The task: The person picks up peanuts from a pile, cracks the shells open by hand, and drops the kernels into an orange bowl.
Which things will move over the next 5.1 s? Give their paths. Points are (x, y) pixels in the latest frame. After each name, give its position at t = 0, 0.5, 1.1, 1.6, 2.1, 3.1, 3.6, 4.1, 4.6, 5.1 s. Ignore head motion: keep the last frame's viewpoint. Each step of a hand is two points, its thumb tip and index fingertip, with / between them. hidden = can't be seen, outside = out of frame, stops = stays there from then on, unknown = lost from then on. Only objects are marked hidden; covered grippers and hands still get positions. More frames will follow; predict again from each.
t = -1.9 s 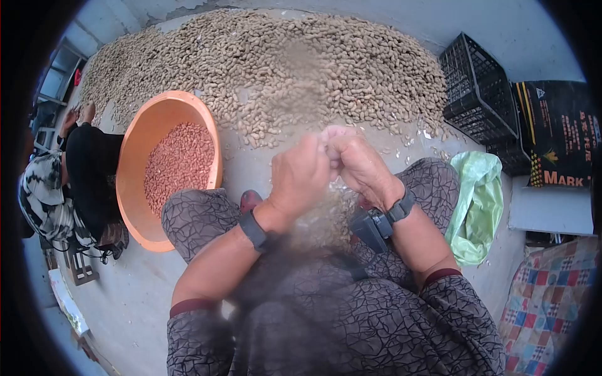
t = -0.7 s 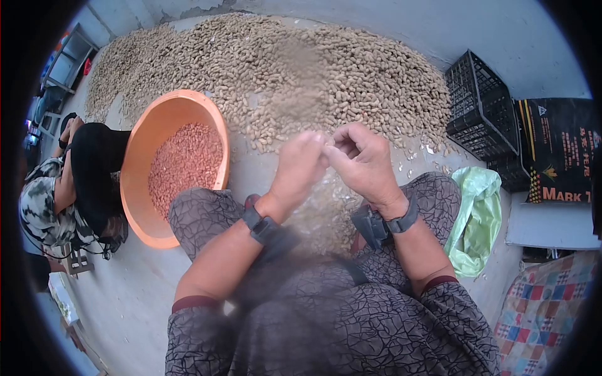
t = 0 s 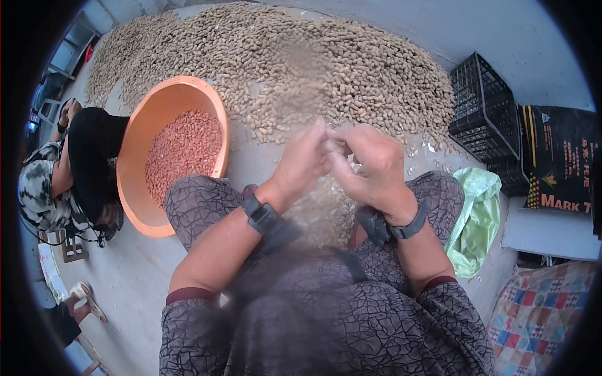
peanut pod: (328, 138) (335, 139) (334, 138) (340, 145) (341, 144) (344, 138) (342, 150) (344, 157) (339, 143) (343, 153)
left hand: (321, 119)/(340, 138) (322, 122)/(339, 140) (331, 130)/(335, 142) (329, 130)/(335, 144) (339, 141)/(342, 149) (343, 142)/(339, 149) (343, 154)/(337, 159) (333, 143)/(336, 158) (342, 145)/(344, 157) (338, 144)/(344, 157)
right hand: (342, 151)/(340, 142) (344, 141)/(340, 138) (341, 145)/(343, 141) (349, 148)/(354, 147) (346, 152)/(347, 154) (351, 139)/(345, 135) (351, 150)/(347, 150) (353, 151)/(350, 152) (346, 144)/(348, 149) (349, 147)/(347, 151)

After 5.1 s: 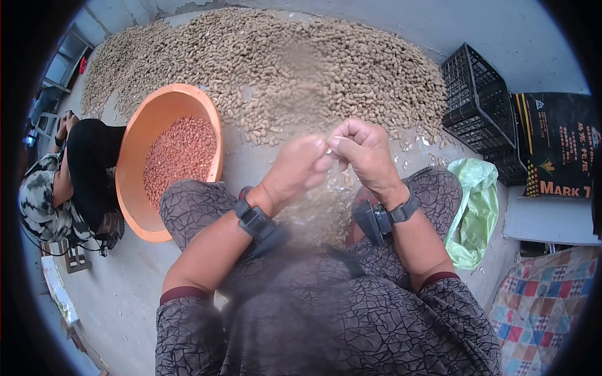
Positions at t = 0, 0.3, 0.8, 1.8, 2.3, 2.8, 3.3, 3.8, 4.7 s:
left hand: (323, 140)/(330, 151) (326, 140)/(330, 150) (325, 141)/(328, 150) (332, 147)/(341, 147) (332, 149)/(341, 153) (333, 150)/(344, 154) (332, 145)/(340, 148) (333, 146)/(339, 148) (336, 146)/(337, 159)
right hand: (334, 141)/(333, 146) (334, 136)/(336, 140) (334, 149)/(335, 137) (343, 148)/(345, 146) (344, 148)/(347, 151) (341, 151)/(343, 154) (344, 143)/(348, 148) (342, 142)/(338, 145) (345, 150)/(338, 151)

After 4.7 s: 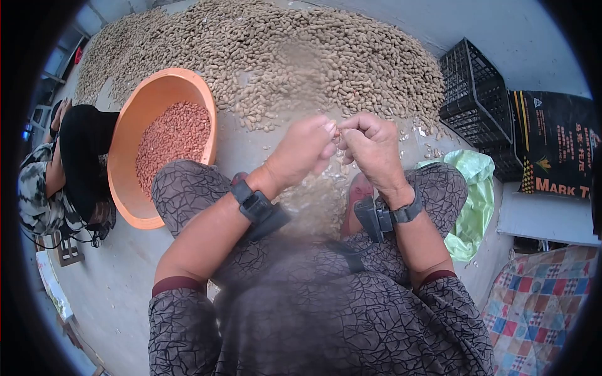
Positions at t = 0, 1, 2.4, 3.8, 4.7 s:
handful of peanut pods: hidden hidden hidden (334, 94) (342, 118)
left hand: (335, 125)/(336, 139) (341, 132)/(342, 144) (264, 54)/(275, 62) (270, 50)/(278, 60) (315, 74)/(325, 78)
right hand: (345, 130)/(338, 131) (348, 136)/(343, 134) (382, 107)/(369, 113) (342, 82)/(333, 83) (329, 91)/(317, 104)

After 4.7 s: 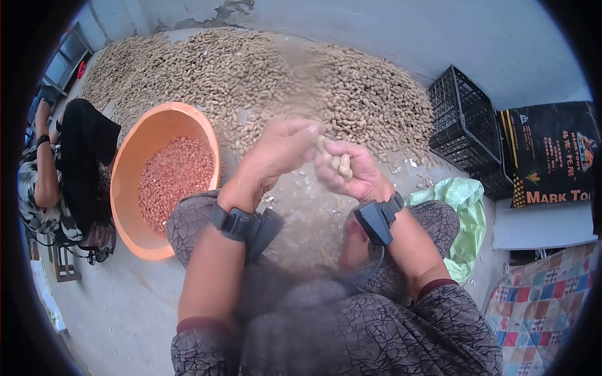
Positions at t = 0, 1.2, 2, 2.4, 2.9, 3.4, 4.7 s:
handful of peanut pods: (340, 165) (383, 216) hidden hidden (358, 201) (361, 197) (353, 195)
peanut pod: (322, 145) (371, 190) (368, 212) (362, 201) (356, 188) (349, 177) (346, 174)
left hand: (318, 129)/(325, 131) (360, 178)/(361, 188) (375, 211)/(390, 205) (365, 208)/(377, 192) (344, 179)/(356, 179) (346, 178)/(353, 172) (337, 175)/(340, 185)
right hand: (329, 141)/(318, 153) (380, 193)/(371, 188) (374, 207)/(357, 199) (366, 195)/(358, 203) (351, 175)/(348, 187) (353, 174)/(350, 179) (351, 177)/(350, 179)

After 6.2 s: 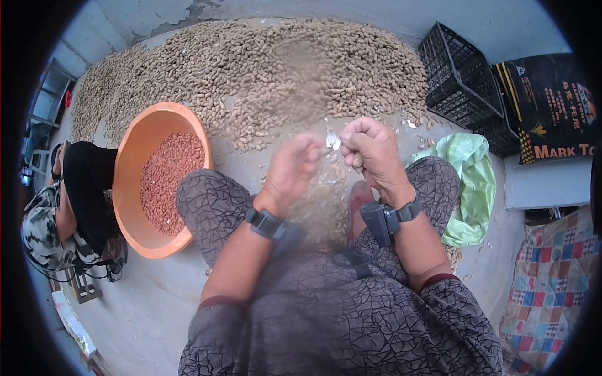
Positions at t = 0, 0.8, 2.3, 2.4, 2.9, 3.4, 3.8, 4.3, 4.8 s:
handful of peanut pods: (357, 161) hidden hidden hidden hidden (348, 170) (354, 168) (352, 171) (341, 172)
left hand: (307, 139)/(320, 142) (320, 144)/(329, 153) (313, 137)/(329, 141) (317, 137)/(333, 142) (325, 145)/(339, 140) (320, 144)/(329, 138) (327, 151)/(334, 143) (336, 156)/(336, 152) (315, 146)/(325, 147)
right hand: (345, 136)/(345, 138) (323, 149)/(325, 148) (325, 150)/(332, 137) (322, 155)/(323, 144) (326, 155)/(316, 147) (331, 144)/(323, 149) (339, 148)/(336, 149) (340, 155)/(339, 151) (334, 155)/(333, 155)

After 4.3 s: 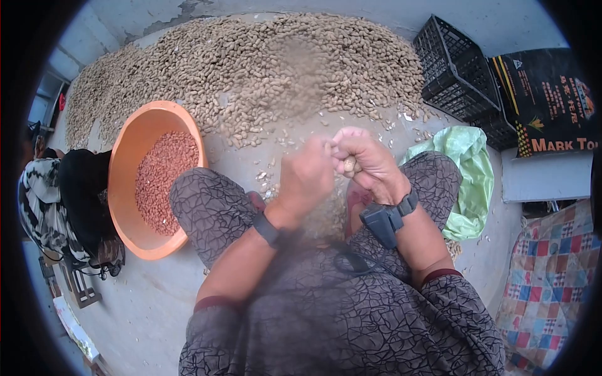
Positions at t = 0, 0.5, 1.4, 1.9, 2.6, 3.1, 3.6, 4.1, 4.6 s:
handful of peanut pods: (349, 165) (337, 166) (335, 165) (337, 164) hidden hidden (358, 157) (358, 155) (355, 150)
peanut pod: (330, 146) (322, 148) (323, 143) (319, 141) (325, 142) (333, 143) (341, 144) hidden hidden
left hand: (332, 150)/(332, 145) (310, 140)/(321, 141) (318, 140)/(324, 140) (317, 142)/(321, 147) (320, 136)/(323, 146) (328, 140)/(336, 142) (322, 141)/(329, 145) (274, 116)/(287, 123) (140, 141)/(138, 145)
right hand: (337, 149)/(335, 144) (330, 148)/(330, 149) (327, 142)/(328, 140) (325, 140)/(327, 142) (331, 143)/(326, 142) (333, 139)/(328, 140) (348, 129)/(343, 129) (351, 120)/(339, 137) (352, 116)/(338, 135)

